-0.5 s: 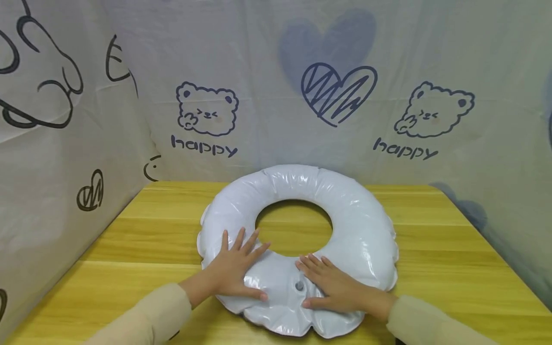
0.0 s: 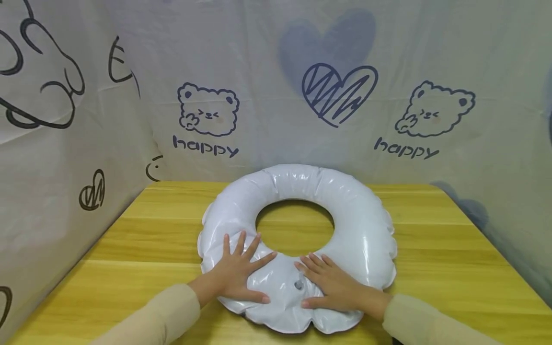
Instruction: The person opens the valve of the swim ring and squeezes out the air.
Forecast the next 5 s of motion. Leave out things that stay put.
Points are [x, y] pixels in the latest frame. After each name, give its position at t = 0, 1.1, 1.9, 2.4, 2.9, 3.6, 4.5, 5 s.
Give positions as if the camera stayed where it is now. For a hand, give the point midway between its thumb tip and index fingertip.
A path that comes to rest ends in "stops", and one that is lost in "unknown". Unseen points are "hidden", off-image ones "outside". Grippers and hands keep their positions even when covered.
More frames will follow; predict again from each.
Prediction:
right hand: [295, 277] [294, 274] [294, 279] [297, 277] [305, 274] [319, 271] [314, 275] [314, 278]

